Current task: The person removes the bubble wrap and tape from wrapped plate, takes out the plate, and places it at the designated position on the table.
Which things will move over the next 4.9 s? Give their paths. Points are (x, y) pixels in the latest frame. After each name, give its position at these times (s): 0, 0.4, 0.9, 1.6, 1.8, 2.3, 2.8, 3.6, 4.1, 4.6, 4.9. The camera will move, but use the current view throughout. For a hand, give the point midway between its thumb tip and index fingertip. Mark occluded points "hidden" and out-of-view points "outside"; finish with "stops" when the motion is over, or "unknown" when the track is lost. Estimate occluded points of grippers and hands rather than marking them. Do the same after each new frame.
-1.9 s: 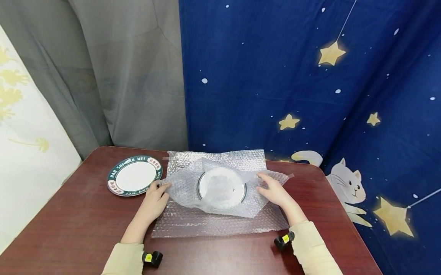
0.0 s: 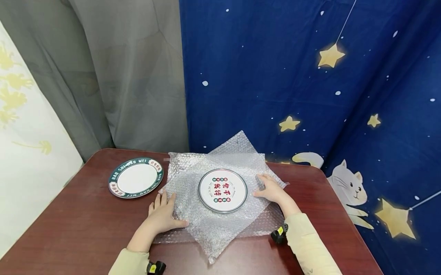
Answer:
right hand: (252, 185) (251, 186) (251, 190) (252, 196) (252, 197) (250, 201) stops

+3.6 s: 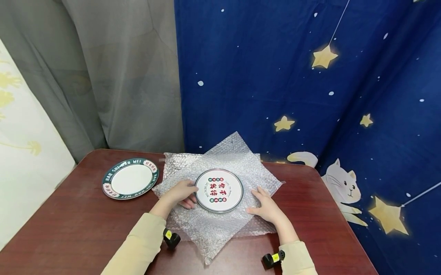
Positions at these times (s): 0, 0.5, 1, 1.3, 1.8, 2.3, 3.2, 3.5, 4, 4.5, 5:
white plate with red Chinese characters: (218, 191) (219, 191) (219, 190) (219, 190) (218, 190) (217, 190) (216, 189) (215, 188) (213, 186) (213, 184) (209, 181)
left hand: (193, 187) (194, 186) (193, 187) (193, 188) (192, 188) (191, 188) (190, 189) (189, 188) (187, 187) (186, 185) (182, 182)

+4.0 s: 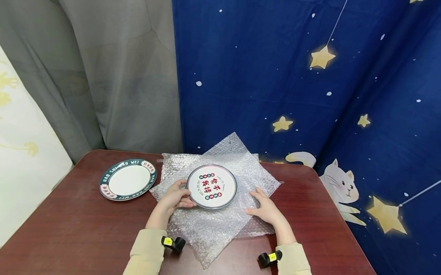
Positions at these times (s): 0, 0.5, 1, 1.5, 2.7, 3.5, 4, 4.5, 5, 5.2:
white plate with red Chinese characters: (212, 186) (211, 184) (208, 181) (202, 178) (185, 172) (172, 170) (164, 169) (156, 168) (145, 168) (141, 168)
left hand: (185, 188) (184, 186) (180, 182) (174, 180) (156, 177) (144, 178) (138, 179) (129, 180) (119, 181) (113, 183)

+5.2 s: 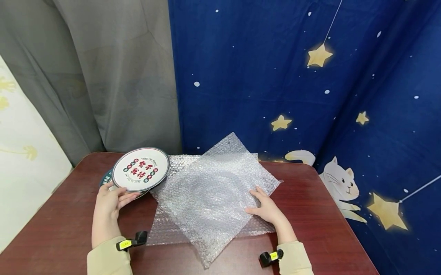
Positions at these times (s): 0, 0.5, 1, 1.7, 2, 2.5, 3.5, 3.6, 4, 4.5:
white plate with red Chinese characters: (141, 170) (131, 172) (128, 175) (127, 178) stops
left hand: (113, 185) (107, 189) (101, 193) (99, 195) (99, 196) stops

